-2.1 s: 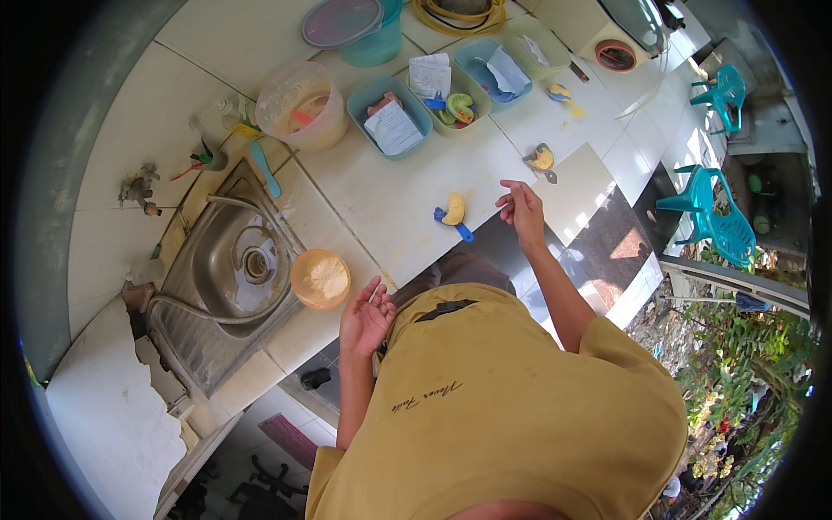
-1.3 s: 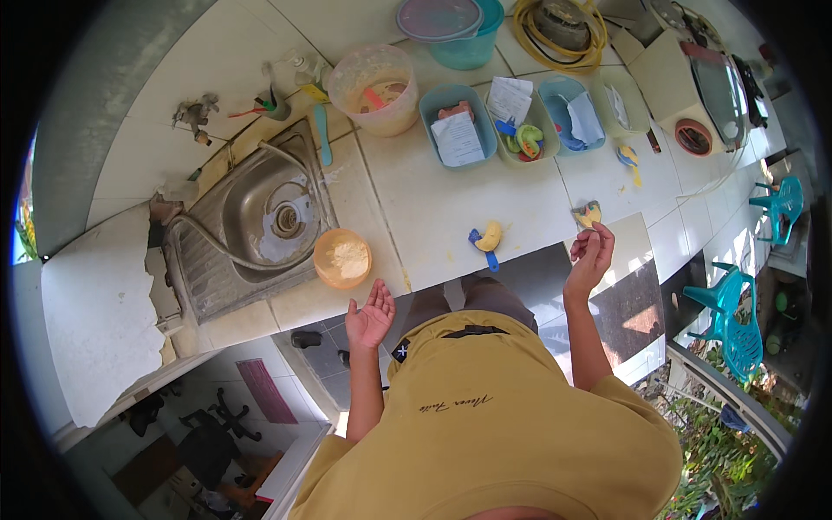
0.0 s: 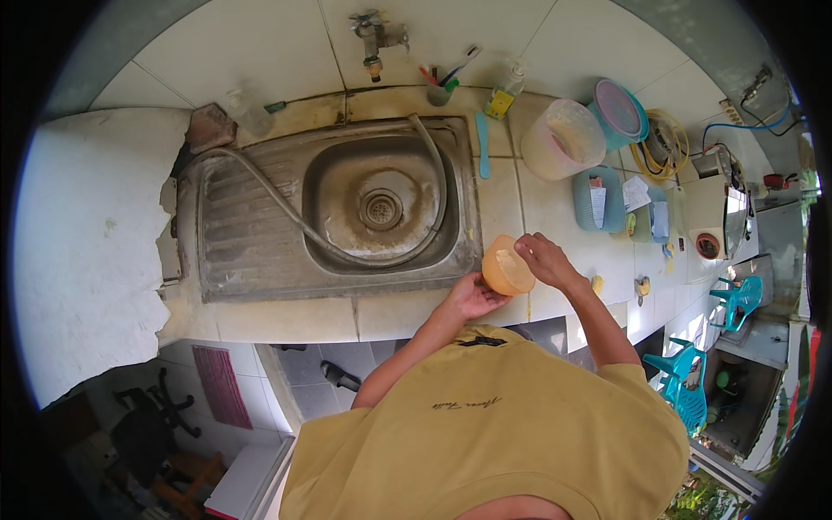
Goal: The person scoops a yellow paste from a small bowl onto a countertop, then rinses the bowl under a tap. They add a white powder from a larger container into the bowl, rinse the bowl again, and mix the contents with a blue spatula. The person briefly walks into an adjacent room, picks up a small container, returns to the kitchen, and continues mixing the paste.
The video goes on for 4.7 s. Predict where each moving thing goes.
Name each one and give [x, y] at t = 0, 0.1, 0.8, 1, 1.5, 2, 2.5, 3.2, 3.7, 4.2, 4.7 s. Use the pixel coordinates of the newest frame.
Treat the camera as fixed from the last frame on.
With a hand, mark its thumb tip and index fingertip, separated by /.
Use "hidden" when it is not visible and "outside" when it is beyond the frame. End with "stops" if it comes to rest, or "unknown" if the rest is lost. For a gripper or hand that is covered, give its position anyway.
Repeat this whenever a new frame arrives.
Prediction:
small orange bowl: [507, 266] [498, 269] [373, 278] [371, 302] [372, 298] [367, 295] [363, 291] [363, 286] [357, 301] stops
light blue spatula: [482, 144] [482, 144] [482, 144] [482, 144] [482, 144] [482, 144] [481, 144] [397, 122] [406, 135] [401, 62] hidden
left hand: [483, 270]/[502, 276] [483, 263]/[504, 266] [345, 267]/[366, 252] [345, 293]/[365, 278] [344, 290]/[365, 273] unknown
right hand: [515, 247]/[518, 243] [517, 247]/[520, 239] [352, 32]/[378, 36] [352, 32]/[369, 40] [356, 33]/[369, 43] [355, 31]/[375, 40] [476, 143]/[490, 132] [391, 118]/[386, 114] [375, 104]/[376, 119] [377, 70]/[394, 59] [354, 35]/[381, 23]

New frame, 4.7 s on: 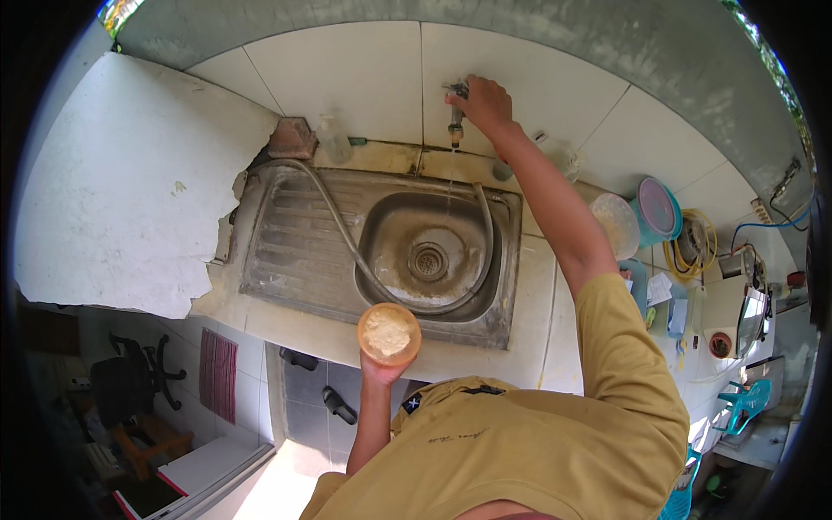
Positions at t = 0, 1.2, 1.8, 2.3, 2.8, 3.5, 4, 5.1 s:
small orange bowl: [389, 334] [393, 315] [384, 285] [418, 192] [454, 167] [463, 168] [448, 228] [450, 262]
light blue spatula: hidden hidden [500, 137] [487, 347] [501, 313] [514, 304] [482, 233] [484, 268]
left hand: [365, 324]/[391, 313] [370, 304]/[397, 293] [362, 275]/[387, 266] [395, 188]/[411, 176] [434, 156]/[452, 150] [448, 159]/[468, 159] [426, 212]/[449, 207] [419, 255]/[441, 241]
right hand: [448, 99]/[472, 94] [444, 102]/[470, 93] [456, 106]/[469, 109] [475, 311]/[467, 315] [509, 323]/[496, 321] [517, 317]/[514, 307] [510, 245]/[497, 233] [498, 267]/[501, 266]

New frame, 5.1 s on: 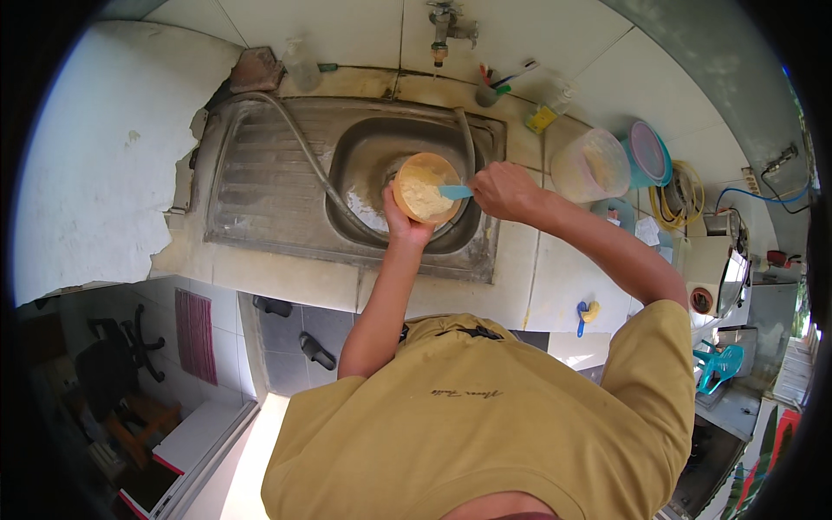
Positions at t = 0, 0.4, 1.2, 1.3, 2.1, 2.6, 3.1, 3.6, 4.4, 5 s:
small orange bowl: [428, 188] [435, 184] [425, 173] [425, 170] [438, 102] [426, 149] [425, 168] [429, 183] [426, 170] [433, 191]
light blue spatula: [468, 192] [461, 199] [446, 193] [449, 183] [456, 100] [450, 173] [434, 179] [470, 181] [444, 168] [426, 175]
left hand: [393, 182]/[417, 167] [403, 178]/[428, 165] [389, 169]/[413, 155] [389, 167]/[414, 153] [411, 90]/[434, 84] [389, 145]/[412, 132] [396, 161]/[420, 149] [395, 166]/[421, 159] [395, 166]/[418, 151] [403, 169]/[429, 162]
right hand: [481, 193]/[484, 193] [472, 207]/[469, 201] [463, 195]/[468, 198] [461, 186]/[462, 187] [481, 109]/[465, 100] [464, 172]/[468, 175] [460, 182]/[463, 181] [478, 182]/[485, 183] [470, 182]/[469, 183] [457, 175]/[458, 171]

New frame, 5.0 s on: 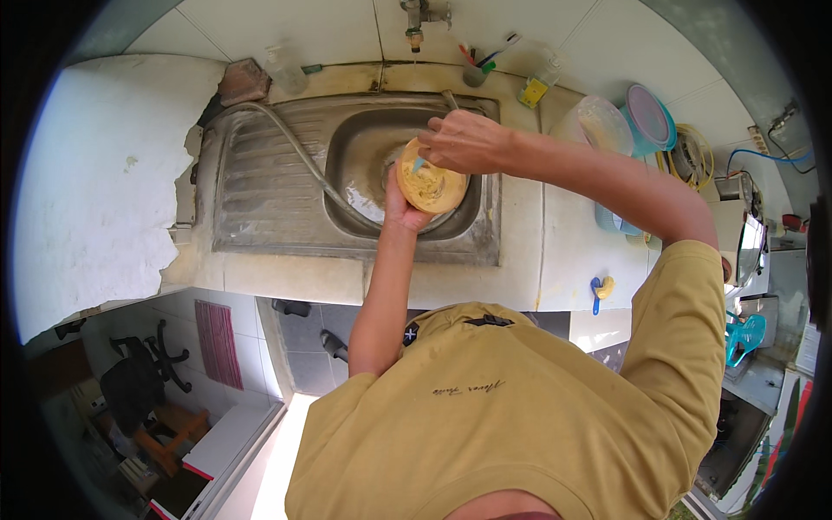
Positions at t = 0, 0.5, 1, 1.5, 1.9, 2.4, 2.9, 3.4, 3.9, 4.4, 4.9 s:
small orange bowl: [432, 177] [423, 175] [433, 194] [433, 187] [428, 184] [421, 183] [426, 173] [422, 178] [412, 168] [428, 177] [435, 187]
light blue spatula: [420, 161] [433, 181] [425, 194] [448, 168] [445, 192] [458, 209] [440, 194] [432, 198] [428, 196] [437, 199] [474, 181]
left hand: [398, 158]/[425, 149] [387, 176]/[413, 158] [406, 171]/[432, 167] [396, 171]/[425, 163] [393, 167]/[423, 158] [382, 172]/[409, 160] [390, 168]/[415, 153] [389, 167]/[414, 156] [378, 163]/[404, 148] [396, 169]/[420, 158] [396, 165]/[425, 162]
right hand: [451, 158]/[452, 154] [448, 188]/[445, 193] [455, 183]/[452, 181] [471, 187]/[468, 183] [469, 191]/[469, 187] [466, 210]/[468, 212] [471, 197]/[461, 190] [463, 188]/[468, 190] [456, 191]/[457, 191] [462, 205]/[466, 201] [489, 190]/[494, 190]

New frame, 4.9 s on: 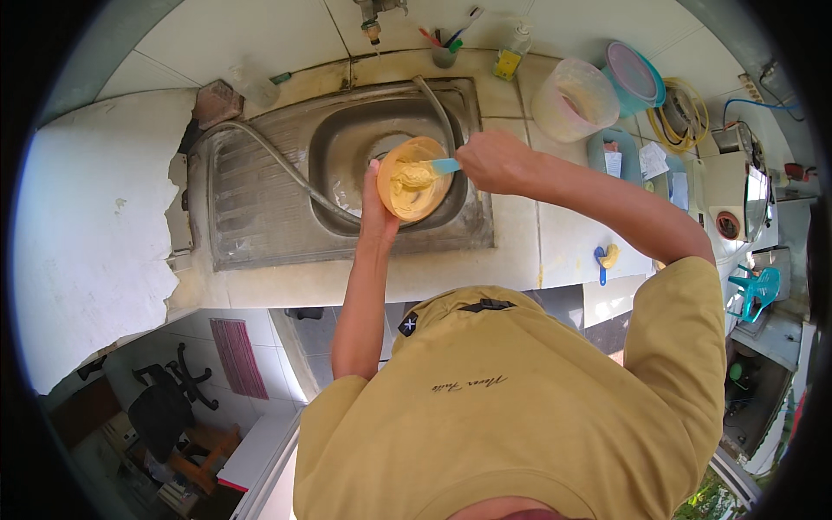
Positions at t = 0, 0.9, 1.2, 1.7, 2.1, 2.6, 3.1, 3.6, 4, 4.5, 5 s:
small orange bowl: [415, 178] [414, 185] [389, 151] [397, 160] [399, 166] stops
light blue spatula: [452, 165] [425, 147] [433, 165] [411, 163] [415, 165] [422, 176] [442, 165] [439, 199] [451, 178] [414, 175] [411, 169]
left hand: [370, 163]/[401, 154] [381, 152]/[411, 153] [344, 160]/[377, 139] [360, 158]/[386, 134] [359, 165]/[387, 141] [366, 173]/[387, 149] [364, 169]/[382, 145] [378, 166]/[397, 149] [373, 170]/[394, 148] [375, 163]/[395, 144] [372, 166]/[390, 150]
right hand: [469, 172]/[474, 171] [452, 139]/[460, 138] [458, 172]/[459, 171] [447, 169]/[436, 159] [449, 176]/[442, 169] [437, 185]/[432, 184] [457, 179]/[450, 174] [459, 208]/[440, 190] [459, 182]/[468, 184] [455, 188]/[450, 184] [441, 182]/[445, 184]

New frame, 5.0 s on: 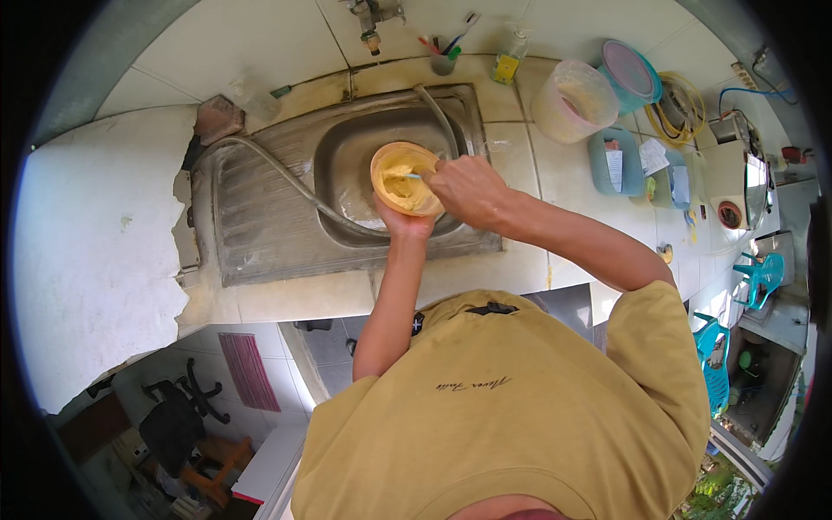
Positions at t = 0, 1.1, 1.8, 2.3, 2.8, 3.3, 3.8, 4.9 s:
small orange bowl: [408, 178] [419, 166] [495, 191] [541, 211] [536, 207] [515, 213] [522, 209] [520, 204]
light blue spatula: [417, 177] [438, 196] [546, 198] [584, 214] [571, 225] [564, 212] [558, 234] [553, 197]
left hand: [377, 175]/[394, 159] [399, 160]/[422, 148] [482, 179]/[498, 168] [520, 190]/[539, 183] [519, 187]/[536, 181] [486, 196]/[512, 183] [490, 199]/[517, 188] [484, 189]/[517, 173]
right hand: [447, 188]/[451, 190] [463, 210]/[467, 210] [555, 228]/[556, 227] [594, 235]/[592, 235] [590, 232]/[589, 229] [574, 224]/[567, 220] [571, 249]/[567, 236] [576, 231]/[564, 218]

